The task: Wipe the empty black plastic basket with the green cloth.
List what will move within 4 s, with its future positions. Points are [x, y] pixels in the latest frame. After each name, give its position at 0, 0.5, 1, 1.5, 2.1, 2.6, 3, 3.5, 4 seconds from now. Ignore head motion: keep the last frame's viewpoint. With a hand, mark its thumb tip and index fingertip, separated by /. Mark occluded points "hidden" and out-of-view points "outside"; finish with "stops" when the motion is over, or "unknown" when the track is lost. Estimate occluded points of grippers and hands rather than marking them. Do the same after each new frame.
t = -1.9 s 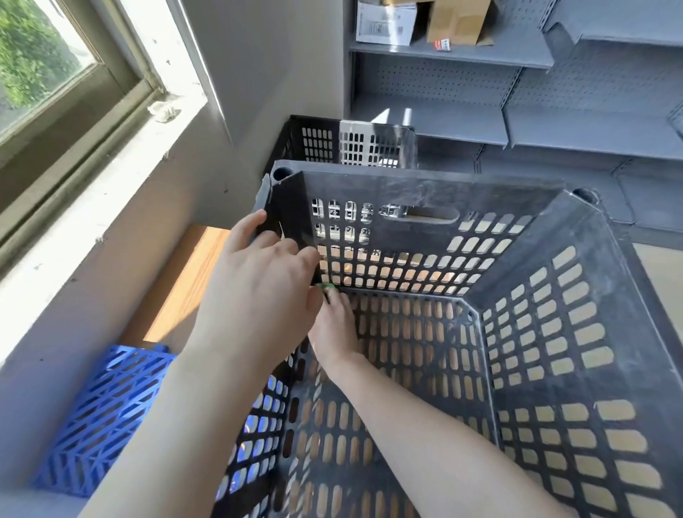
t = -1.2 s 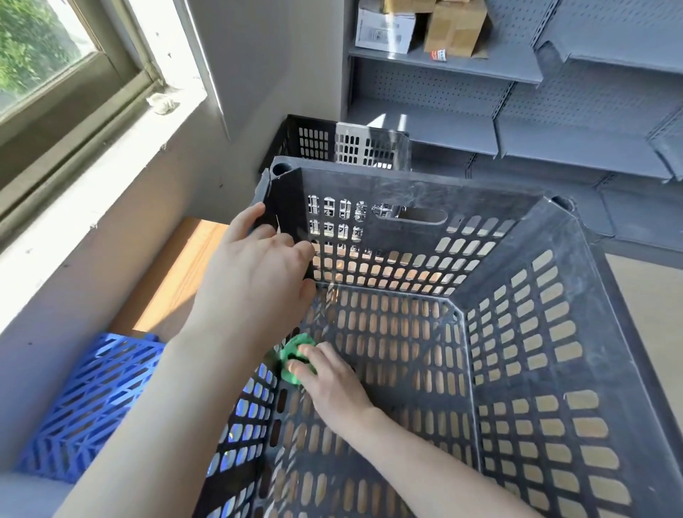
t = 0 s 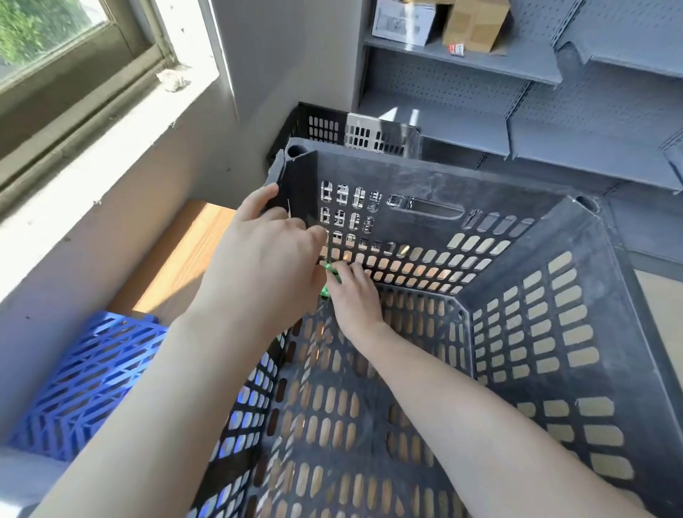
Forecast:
black plastic basket: [427, 347] [417, 350] [420, 354] [398, 363] [390, 370] [391, 377] [385, 388] [385, 391] [386, 403]
green cloth: [329, 280] [409, 301] [310, 305] [436, 305] [431, 342] [434, 314] [437, 362] [418, 300] [372, 415]
right hand: [344, 307]/[332, 278] [411, 327]/[416, 297] [323, 326]/[313, 296] [445, 335]/[438, 299] [434, 387]/[431, 344] [443, 331]/[439, 297] [442, 420]/[441, 375] [433, 318]/[426, 283] [387, 479]/[370, 424]

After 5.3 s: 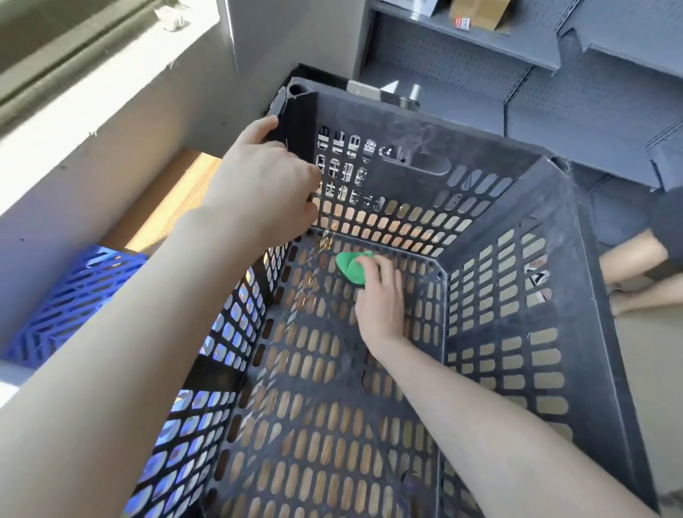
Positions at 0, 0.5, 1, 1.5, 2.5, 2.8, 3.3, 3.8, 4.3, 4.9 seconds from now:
black plastic basket: [379, 326] [376, 329] [379, 338] [391, 342] [410, 182] stops
green cloth: [353, 267] [297, 317] [279, 425] [323, 350] [676, 88] outside outside outside outside outside
left hand: [310, 192]/[306, 184] [308, 188]/[302, 179] [311, 191]/[306, 184] [319, 179]/[319, 174] outside outside unknown
right hand: [365, 291]/[362, 257] [311, 346]/[292, 320] [296, 436]/[275, 434] [334, 350]/[317, 323] [629, 20]/[588, 22] outside outside unknown

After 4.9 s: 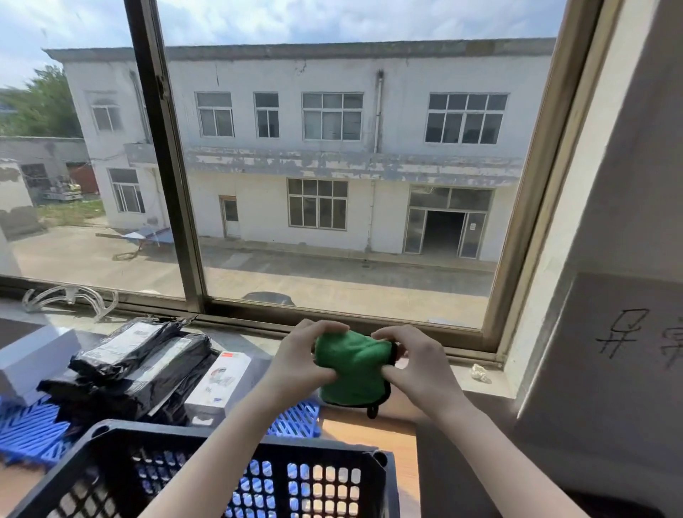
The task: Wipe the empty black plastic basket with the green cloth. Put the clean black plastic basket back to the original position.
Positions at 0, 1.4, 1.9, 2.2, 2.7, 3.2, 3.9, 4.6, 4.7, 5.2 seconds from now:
black plastic basket: [224, 481] [224, 481] [224, 481] [224, 481] [224, 481] [224, 481] [224, 481] [224, 481] [224, 481] outside
green cloth: [353, 370] [393, 411] [391, 447] [390, 454] [387, 456] [384, 448] stops
left hand: [335, 375]/[350, 330] [374, 385]/[384, 388] [384, 435]/[384, 419] [379, 441]/[381, 417] [370, 477]/[382, 455] [368, 461]/[383, 440] [249, 420]/[252, 409] outside outside outside
right hand: [384, 366]/[371, 337] [408, 401]/[408, 404] [403, 441]/[416, 421] [400, 453]/[409, 435] [397, 466]/[401, 448] [393, 458]/[394, 437] [346, 393]/[335, 396] [164, 494]/[158, 477] [159, 499]/[150, 481] [230, 485]/[197, 446]

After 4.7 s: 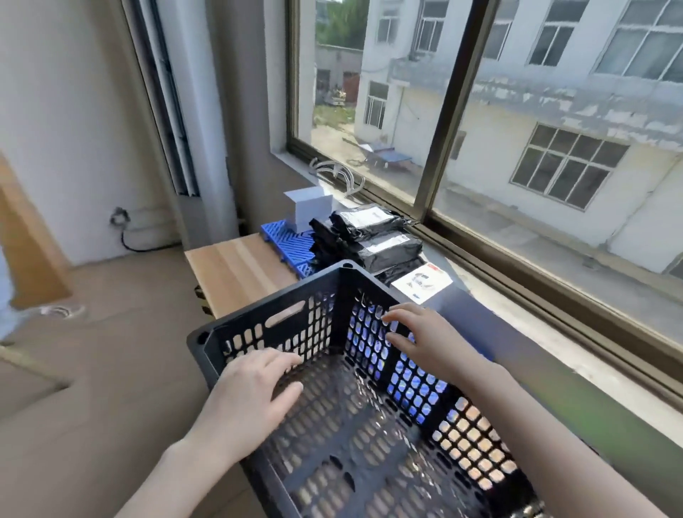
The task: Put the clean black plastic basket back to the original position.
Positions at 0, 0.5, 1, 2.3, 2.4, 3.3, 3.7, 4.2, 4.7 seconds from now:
black plastic basket: [363, 417] [349, 418] [347, 419] [412, 402] [460, 429] outside outside outside outside
left hand: [302, 378]/[303, 355] [304, 483]/[233, 438] [296, 510]/[242, 458] [319, 410]/[330, 353] [378, 427]/[396, 389] outside outside outside outside
right hand: [384, 332]/[379, 317] [425, 362]/[412, 317] [452, 355]/[440, 324] [675, 444]/[672, 404] outside unknown

